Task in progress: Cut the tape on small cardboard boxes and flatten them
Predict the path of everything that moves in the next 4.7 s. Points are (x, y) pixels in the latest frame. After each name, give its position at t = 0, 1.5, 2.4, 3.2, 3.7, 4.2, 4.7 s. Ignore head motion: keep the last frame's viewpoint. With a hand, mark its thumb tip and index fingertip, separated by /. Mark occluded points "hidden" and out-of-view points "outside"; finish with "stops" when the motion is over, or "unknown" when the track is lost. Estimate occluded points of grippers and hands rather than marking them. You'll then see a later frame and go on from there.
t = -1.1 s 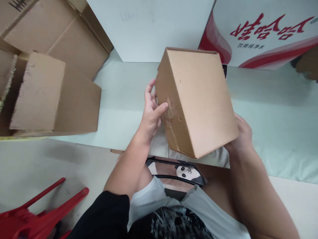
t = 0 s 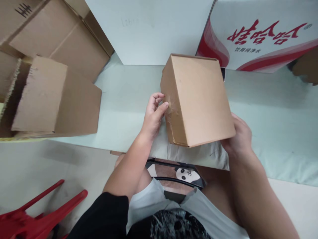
small brown cardboard box: (196, 100) (196, 102) (191, 105) (181, 93) (186, 88) (191, 83) (198, 77)
white utility knife: hidden hidden hidden hidden (227, 109) (219, 113) (220, 117)
left hand: (170, 102)/(163, 98) (167, 104)/(163, 101) (136, 84)/(153, 88) (134, 85)/(151, 84) unknown
right hand: (221, 120)/(225, 123) (223, 116)/(223, 121) (225, 114)/(221, 118) (236, 132)/(217, 122) (230, 112)/(227, 108) (219, 118)/(219, 106) (213, 115)/(207, 112)

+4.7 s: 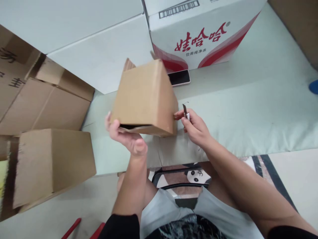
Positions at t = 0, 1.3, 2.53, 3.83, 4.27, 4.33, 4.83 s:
small brown cardboard box: (144, 98) (141, 96) (141, 94) hidden (135, 108) stops
white utility knife: (187, 118) (181, 118) (180, 123) (194, 122) stops
left hand: (139, 142)/(115, 123) (151, 127)/(138, 123) (149, 130)/(138, 122) unknown
right hand: (181, 117)/(177, 116) (179, 121)/(174, 116) (178, 126)/(174, 127) (167, 122)/(167, 106) (162, 117)/(166, 115) (162, 117)/(167, 115) (180, 118)/(181, 113)

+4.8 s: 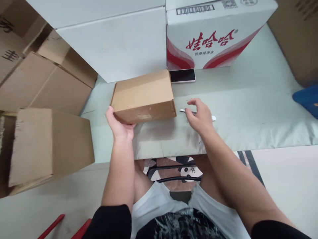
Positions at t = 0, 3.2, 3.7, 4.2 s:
small brown cardboard box: (144, 98) (140, 94) stops
white utility knife: (196, 114) (168, 121) stops
right hand: (186, 111)/(186, 107) (170, 124)/(167, 122) (169, 124)/(165, 121) (169, 123)/(167, 119)

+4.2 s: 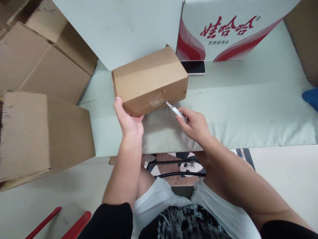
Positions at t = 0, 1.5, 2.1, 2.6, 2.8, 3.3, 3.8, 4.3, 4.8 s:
small brown cardboard box: (150, 81) (138, 73) (149, 82) (149, 80) (149, 80) (150, 79) (150, 80) (141, 74) (136, 72)
white utility knife: (178, 114) (178, 113) (177, 115) (178, 115) (178, 115) (178, 113) (181, 112) (187, 109) (188, 110)
left hand: (115, 96)/(127, 91) (100, 99)/(112, 89) (110, 96)/(123, 92) (111, 95)/(124, 91) (110, 96)/(124, 92) (112, 95)/(125, 92) (117, 97)/(125, 92) (103, 98)/(117, 91) (98, 100)/(112, 90)
right hand: (178, 117)/(174, 113) (180, 117)/(176, 112) (178, 119)/(173, 114) (179, 118)/(174, 113) (179, 118)/(174, 113) (180, 116)/(175, 112) (182, 115)/(178, 112) (188, 112)/(183, 108) (189, 114)/(187, 114)

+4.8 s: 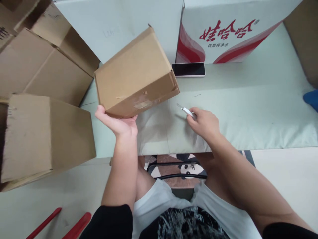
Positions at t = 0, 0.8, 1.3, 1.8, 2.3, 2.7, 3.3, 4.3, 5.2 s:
small brown cardboard box: (137, 75) (143, 79) (146, 86) (148, 87) (155, 88) (155, 87) (155, 84) (157, 87) (159, 87)
white utility knife: (188, 112) (192, 109) (190, 107) (193, 113) (191, 115) (192, 114) (192, 113) (191, 117) (193, 118)
left hand: (100, 102)/(113, 92) (108, 100)/(120, 93) (117, 98)/(123, 97) (117, 97)/(124, 96) (122, 96)/(130, 97) (123, 96)/(128, 94) (122, 96)/(127, 93) (126, 97)/(129, 93) unknown
right hand: (189, 116)/(187, 116) (194, 112)/(192, 116) (192, 110)/(189, 114) (195, 116)/(195, 115) (185, 115)/(184, 109) (184, 116)/(183, 107) (184, 117)/(184, 106) (184, 118)/(182, 115) (185, 117)/(183, 115)

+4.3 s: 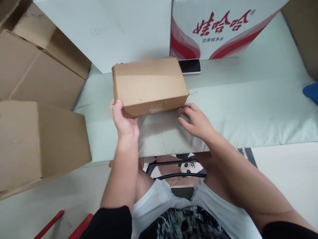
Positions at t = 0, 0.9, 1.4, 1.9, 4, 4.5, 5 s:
small brown cardboard box: (150, 87) (152, 87) (153, 87) (153, 87) hidden (186, 96) (191, 98)
white utility knife: (187, 117) (189, 117) (189, 118) (189, 115) (214, 99) (233, 99) (257, 94)
right hand: (180, 118)/(178, 115) (180, 117)/(179, 114) (181, 117)/(179, 114) (182, 115)/(181, 115) (216, 93)/(207, 92) (239, 82)/(227, 92) (253, 92)/(233, 87)

